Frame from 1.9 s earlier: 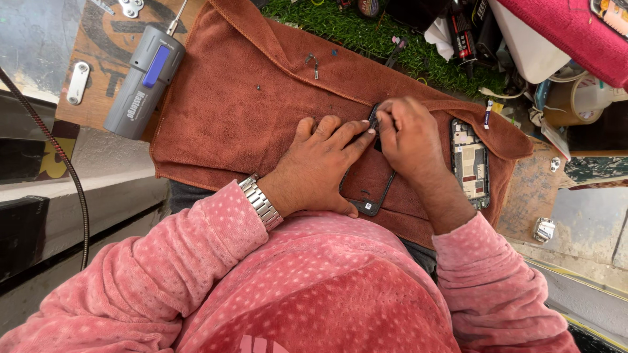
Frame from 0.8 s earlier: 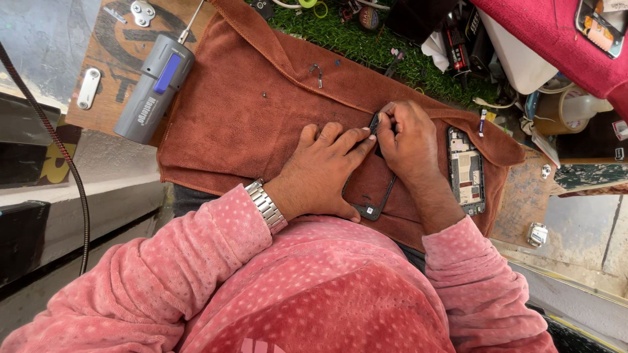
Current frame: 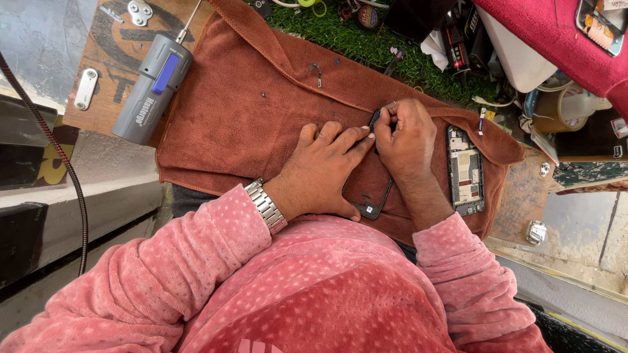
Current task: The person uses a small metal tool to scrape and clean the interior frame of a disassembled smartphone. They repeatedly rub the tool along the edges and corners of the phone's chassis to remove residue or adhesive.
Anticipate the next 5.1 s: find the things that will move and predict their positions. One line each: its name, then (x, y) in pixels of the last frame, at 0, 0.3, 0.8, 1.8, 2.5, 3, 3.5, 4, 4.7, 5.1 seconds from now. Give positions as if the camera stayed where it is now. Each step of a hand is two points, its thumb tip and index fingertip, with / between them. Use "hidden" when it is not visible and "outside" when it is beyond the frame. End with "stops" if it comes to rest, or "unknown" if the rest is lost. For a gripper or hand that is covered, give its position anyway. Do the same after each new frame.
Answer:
left hand: (353, 222)/(369, 136) (353, 223)/(371, 137) (356, 223)/(371, 138) (374, 154)/(364, 153) (329, 101)/(325, 93) (347, 129)/(319, 118) (387, 139)/(366, 125) (383, 122)/(370, 120) (377, 134)/(385, 102) (386, 133)/(390, 117)
right hand: (385, 111)/(393, 113) (388, 113)/(392, 116) (385, 112)/(395, 116) (431, 217)/(439, 215) (436, 180)/(442, 178) (436, 177)/(440, 174) (428, 171)/(437, 168) (415, 168)/(422, 163) stops

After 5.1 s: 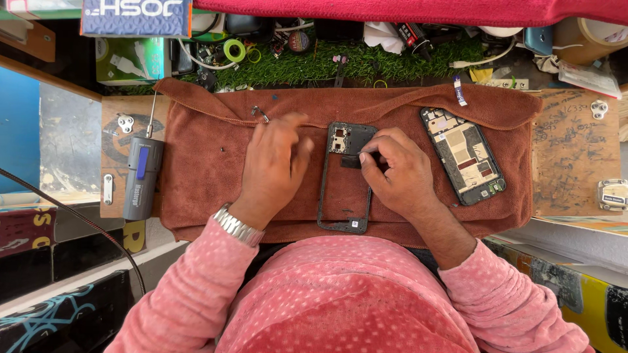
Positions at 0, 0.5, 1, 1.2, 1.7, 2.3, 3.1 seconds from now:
left hand: (310, 143)/(300, 130) (330, 243)/(325, 166) (325, 235)/(322, 169) (326, 235)/(321, 168) (326, 236)/(321, 168) (326, 235)/(321, 171) (329, 236)/(316, 168)
right hand: (365, 158)/(369, 152) (335, 134)/(337, 131) (337, 145)/(333, 140) (337, 148)/(332, 144) (341, 149)/(335, 140) (339, 149)/(334, 143) (343, 158)/(331, 151)

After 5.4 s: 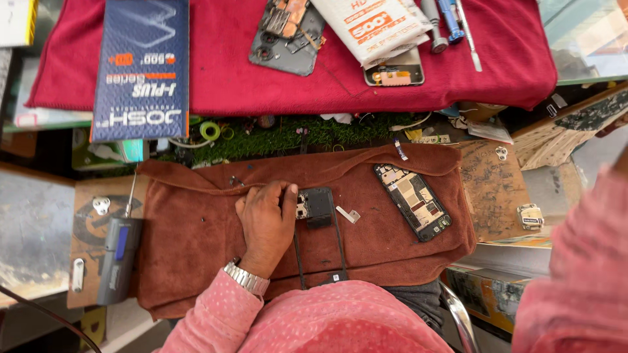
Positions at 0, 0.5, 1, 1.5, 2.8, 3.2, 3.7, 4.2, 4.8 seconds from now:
slim metal scraping tool: hidden (373, 230) (323, 214) (326, 205) (328, 203) (327, 204) (325, 204) (331, 214) (333, 207)
brown towel: (304, 227) (304, 227) (304, 227) (304, 227) (294, 207) stops
left hand: (293, 188)/(289, 191) (271, 179)/(265, 180) (301, 289)/(276, 217) (313, 287)/(270, 200) (270, 167)/(271, 143) (296, 259)/(289, 197) stops
right hand: (564, 11)/(562, 10) (375, 223)/(367, 220) (319, 219)/(319, 209) (307, 208)/(300, 196) (304, 210)/(302, 201) (304, 212)/(297, 200) (311, 212)/(294, 206) (315, 222)/(297, 219) (319, 215)/(300, 208)

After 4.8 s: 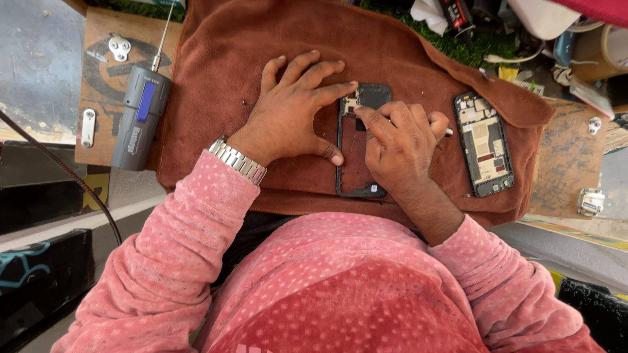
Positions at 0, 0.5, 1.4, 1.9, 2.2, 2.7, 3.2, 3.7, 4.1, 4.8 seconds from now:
slim metal scraping tool: (399, 121) (395, 110) (398, 107) (398, 108) (392, 129) (391, 121) (389, 137) (393, 131) (391, 141) (388, 140)
right hand: (377, 126)/(358, 109) (357, 111)/(352, 101) (352, 108)/(355, 104) (351, 113)/(354, 110) (345, 130)/(348, 127) (346, 120)/(350, 117) (344, 142)/(348, 140) (347, 130)/(350, 128) (346, 145)/(350, 143) (344, 137)/(348, 134)

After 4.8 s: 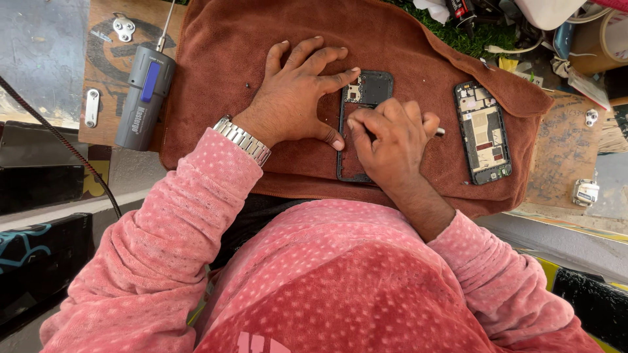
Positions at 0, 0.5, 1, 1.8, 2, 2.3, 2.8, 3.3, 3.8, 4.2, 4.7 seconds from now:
black plastic phone frame: (365, 126) (365, 126) (365, 126) (365, 126) (365, 126) (365, 126) (365, 127) (351, 90) stops
slim metal scraping tool: (394, 126) (394, 126) (394, 126) (394, 131) (394, 128) (394, 133) (392, 136) (397, 98) (382, 92) stops
left hand: (337, 153)/(355, 76) (337, 152)/(356, 76) (338, 152)/(357, 75) (347, 112)/(353, 81) (348, 114)/(351, 74) (347, 112)/(351, 71) (346, 110)/(348, 70) (330, 74)/(322, 31) (333, 76)/(319, 28) (331, 72)/(318, 28) (331, 70)/(320, 29)
right hand: (349, 122)/(354, 120) (350, 121)/(355, 118) (351, 124)/(355, 122) (349, 132)/(351, 126) (349, 128)/(351, 120) (348, 134)/(349, 129) (347, 140)/(348, 134) (350, 100)/(351, 95) (336, 95)/(335, 88) (335, 90)/(333, 86) (336, 102)/(334, 99)

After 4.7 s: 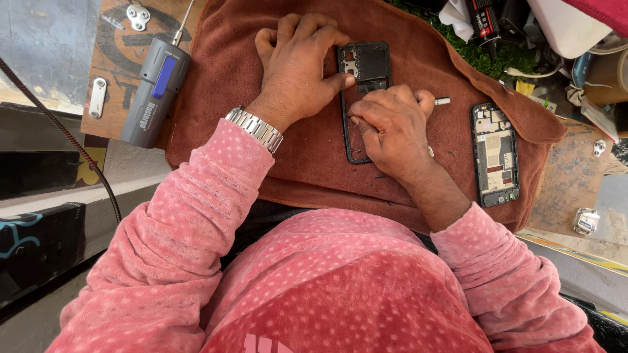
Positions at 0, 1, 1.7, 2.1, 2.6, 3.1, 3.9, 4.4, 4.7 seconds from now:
slim metal scraping tool: (398, 110) (401, 107) (400, 109) (399, 115) stops
left hand: (350, 84)/(344, 44) (345, 99)/(346, 43) (345, 98)/(344, 42) (345, 97)/(342, 42) (347, 98)/(343, 41) (351, 105)/(345, 44) stops
right hand: (354, 116)/(353, 114) (356, 115)/(355, 112) (356, 118)/(355, 115) (354, 122)/(352, 118) (357, 129)/(353, 125) (356, 118)/(354, 115) (358, 125)/(356, 123) (360, 130)/(355, 126) (356, 119)/(356, 117)

